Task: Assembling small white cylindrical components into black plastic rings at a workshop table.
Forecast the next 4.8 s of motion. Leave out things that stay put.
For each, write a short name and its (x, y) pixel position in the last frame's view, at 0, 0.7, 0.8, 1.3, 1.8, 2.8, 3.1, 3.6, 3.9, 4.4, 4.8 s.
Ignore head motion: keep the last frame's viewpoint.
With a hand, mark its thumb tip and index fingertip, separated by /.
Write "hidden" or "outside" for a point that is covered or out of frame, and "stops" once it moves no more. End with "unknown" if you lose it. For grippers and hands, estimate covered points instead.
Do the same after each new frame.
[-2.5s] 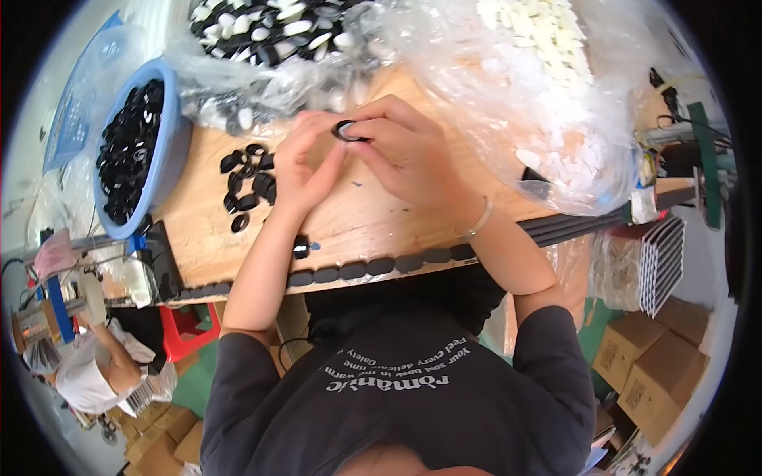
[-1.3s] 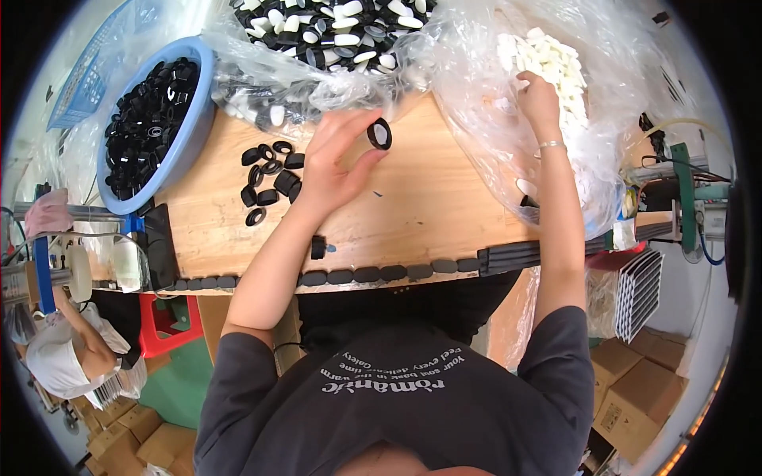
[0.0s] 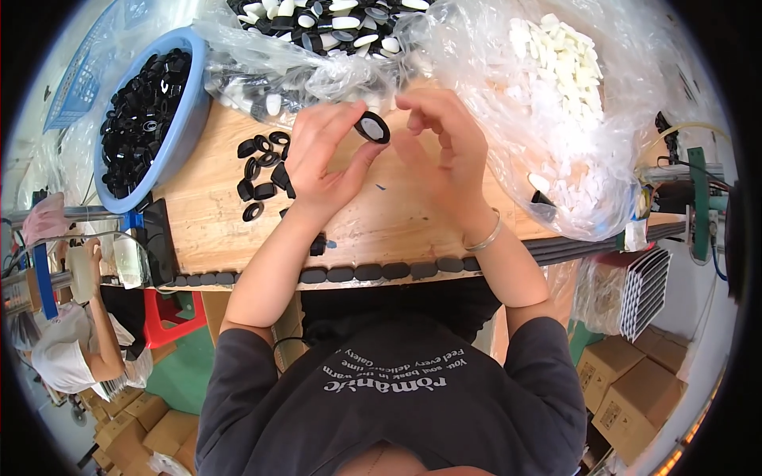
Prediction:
black oval plastic ring: (371, 127) (380, 135) (382, 136) (384, 131) (371, 117) (379, 124) (379, 124) (379, 118) (381, 123) (381, 130) (389, 146)
thin translucent oval piece: hidden hidden hidden hidden hidden hidden hidden hidden (431, 110) (385, 129) (393, 144)
left hand: (374, 140)/(362, 108) (381, 145)/(380, 115) (381, 143)/(380, 115) (381, 141)/(385, 113) (373, 132)/(365, 95) (380, 140)/(375, 104) (380, 141)/(376, 104) (382, 137)/(376, 100) (383, 140)/(379, 103) (380, 144)/(383, 108) (384, 155)/(390, 120)
right hand: (400, 129)/(398, 102) (382, 142)/(372, 124) (380, 137)/(374, 125) (379, 129)/(373, 122) (573, 65)/(574, 63) (543, 92)/(545, 87) (549, 91)/(549, 88) (549, 96)/(548, 91) (442, 100)/(443, 97) (391, 129)/(398, 126) (387, 139)/(384, 139)

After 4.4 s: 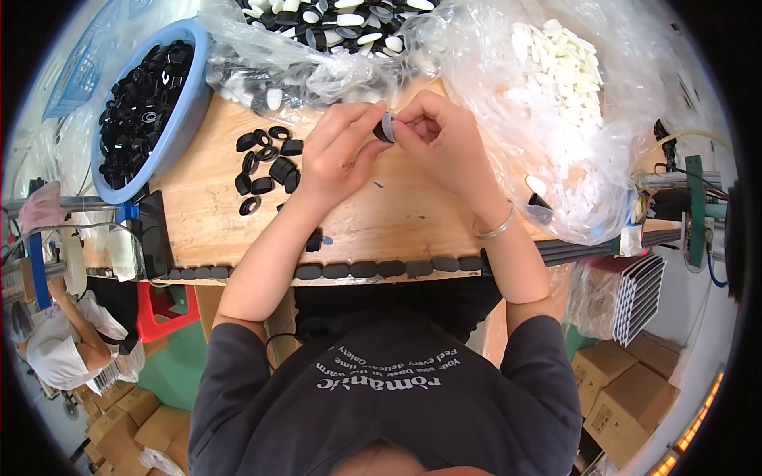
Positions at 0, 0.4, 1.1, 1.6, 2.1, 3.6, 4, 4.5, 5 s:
black oval plastic ring: (383, 127) (391, 143) (387, 123) (405, 108) (429, 112) hidden hidden hidden hidden
white plastic insert: hidden hidden hidden (382, 113) (406, 115) hidden hidden hidden hidden
black oval plastic ring: (292, 148) (292, 148) (292, 148) (292, 148) (292, 148) hidden hidden (361, 137) (365, 141)
thin translucent oval piece: (388, 126) (395, 141) (393, 122) hidden hidden hidden hidden hidden hidden
left hand: (382, 141)/(387, 105) (386, 152)/(393, 117) (381, 138)/(385, 98) (369, 120)/(375, 120) (379, 122)/(378, 124) (307, 135)/(296, 131) (302, 156)/(297, 144) (369, 148)/(374, 124) (364, 151)/(367, 131)
right hand: (394, 126)/(401, 124) (389, 136)/(386, 136) (391, 132)/(385, 119) (405, 120)/(395, 105) (421, 128)/(420, 118) (556, 94)/(552, 86) (579, 121)/(579, 118) (570, 111)/(575, 111) (457, 87)/(459, 75)

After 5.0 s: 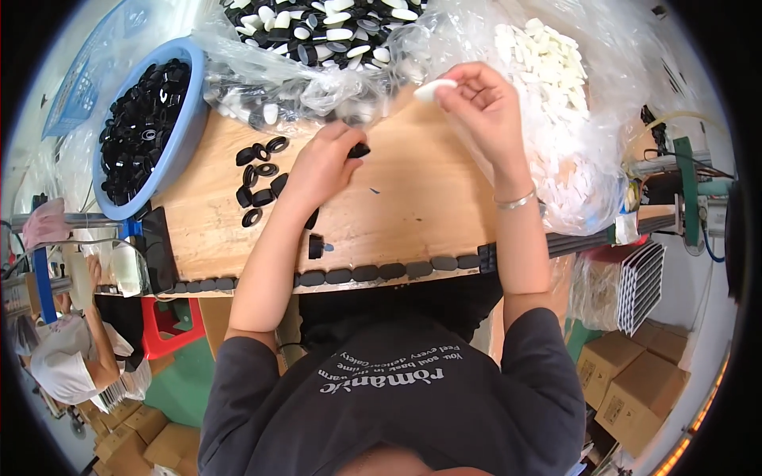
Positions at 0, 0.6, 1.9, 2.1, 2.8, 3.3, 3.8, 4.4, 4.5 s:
black oval plastic ring: (358, 150) (361, 157) (366, 143) (370, 131) (376, 122) stops
white plastic insert: (433, 89) (389, 137) (384, 147) (387, 135) (392, 123) (373, 124) (383, 126) stops
left hand: (358, 159)/(360, 140) (363, 167)/(356, 150) (367, 155)/(370, 134) (366, 145)/(369, 123) (357, 132)/(355, 128) (357, 131)/(355, 131) (366, 138)/(366, 135) (361, 136)/(363, 127) (361, 136)/(363, 127)
right hand: (442, 92)/(443, 80) (395, 145)/(389, 129) (379, 160)/(373, 146) (380, 147)/(373, 131) (376, 135)/(382, 115) (379, 136)/(398, 102) (378, 141)/(389, 121) (383, 139)/(388, 127) (384, 138)/(390, 126)

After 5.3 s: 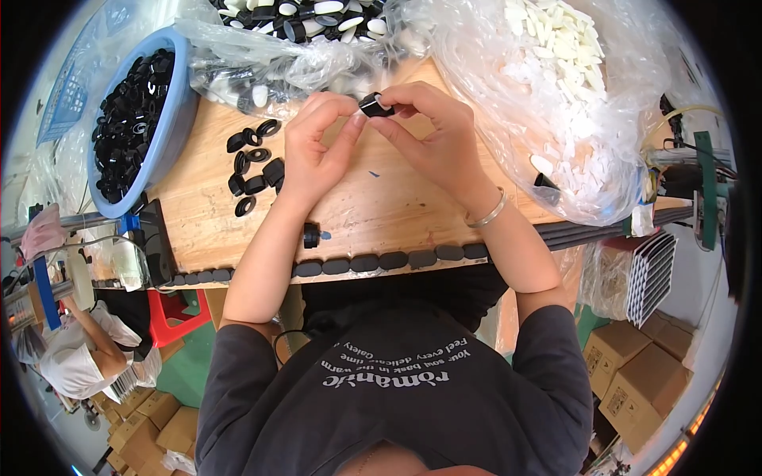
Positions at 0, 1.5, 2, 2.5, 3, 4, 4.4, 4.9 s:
black oval plastic ring: (375, 106) (374, 124) (374, 120) (372, 121) (375, 116) (346, 105) (355, 110) (361, 110)
white plastic insert: (380, 101) (363, 126) (369, 123) (372, 122) (367, 120) (345, 106) (352, 111) (359, 112)
left hand: (357, 120)/(357, 115) (355, 135)/(356, 124) (365, 133)/(371, 122) (362, 131)/(367, 119) (364, 131)/(370, 117) (360, 127)/(335, 89) (365, 132)/(338, 90) (374, 125)/(347, 96)
right hand: (379, 122)/(384, 105) (374, 140)/(381, 127) (378, 135)/(384, 122) (376, 137)/(385, 123) (380, 134)/(385, 118) (516, 51)/(519, 47) (517, 73)/(520, 66) (406, 75)/(413, 66)

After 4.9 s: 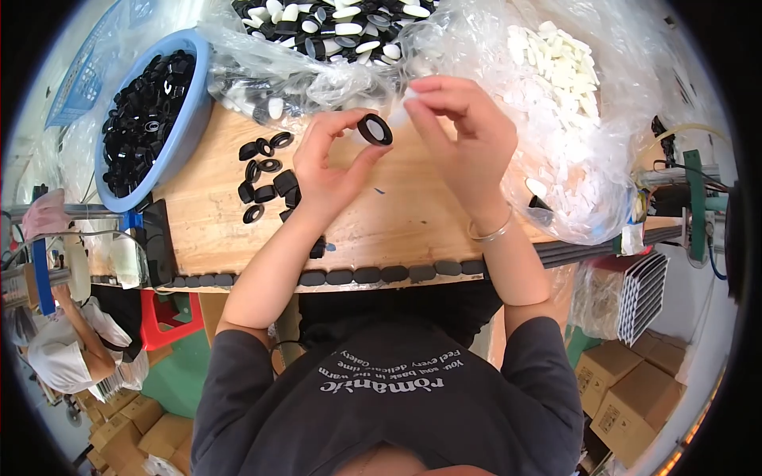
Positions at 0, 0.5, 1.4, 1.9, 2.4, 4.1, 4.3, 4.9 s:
thin translucent oval piece: (404, 107) (381, 129) (372, 132) (376, 132) hidden (383, 129) stops
left hand: (385, 144)/(363, 116) (385, 148)/(363, 118) (370, 147)/(356, 119) (374, 141)/(370, 109) (379, 147)/(386, 117) (383, 144)/(382, 111) stops
right hand: (419, 100)/(427, 93) (385, 137)/(400, 134) (383, 154)/(383, 134) (392, 140)/(392, 111) (384, 139)/(376, 128) (498, 103)/(501, 102) (501, 106)/(500, 104) (507, 92)/(508, 88)

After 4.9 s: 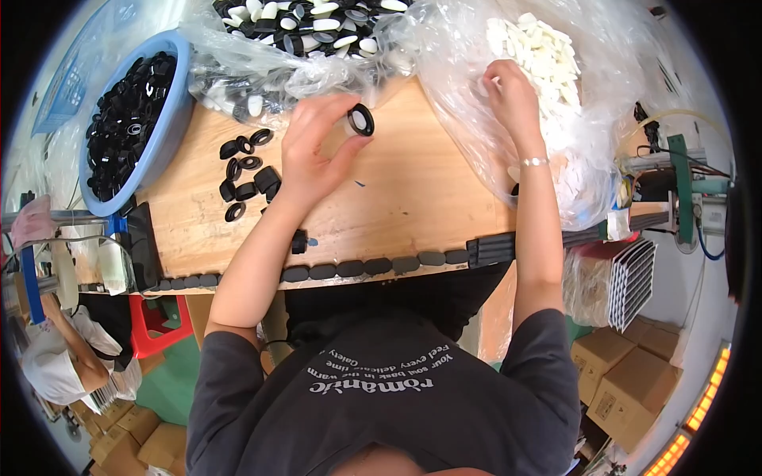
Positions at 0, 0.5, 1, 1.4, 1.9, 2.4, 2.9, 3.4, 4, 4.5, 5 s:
black oval plastic ring: (361, 120) (360, 124) (365, 135) (367, 142) (386, 107) (381, 109) hidden hidden hidden hidden hidden
black oval plastic ring: (244, 144) (244, 144) (244, 144) (244, 144) (244, 144) (275, 143) (307, 143) (339, 144) (350, 133) stops
left hand: (361, 136)/(356, 102) (363, 141)/(358, 104) (357, 144)/(360, 113) (364, 151)/(365, 120) (354, 130)/(350, 117) (304, 108)/(307, 114) (276, 151)/(271, 135) (329, 154)/(327, 147) (349, 144)/(343, 132) (350, 140)/(348, 116) (350, 143)/(350, 118)
right hand: (483, 82)/(485, 77) (372, 115)/(377, 112) (364, 127)/(363, 120) (365, 132)/(363, 134) (381, 114)/(376, 98) (378, 97)/(380, 93) (514, 65)/(515, 61) (535, 79)/(537, 75) (520, 93)/(522, 82) (526, 93)/(523, 79) (530, 96)/(525, 90)

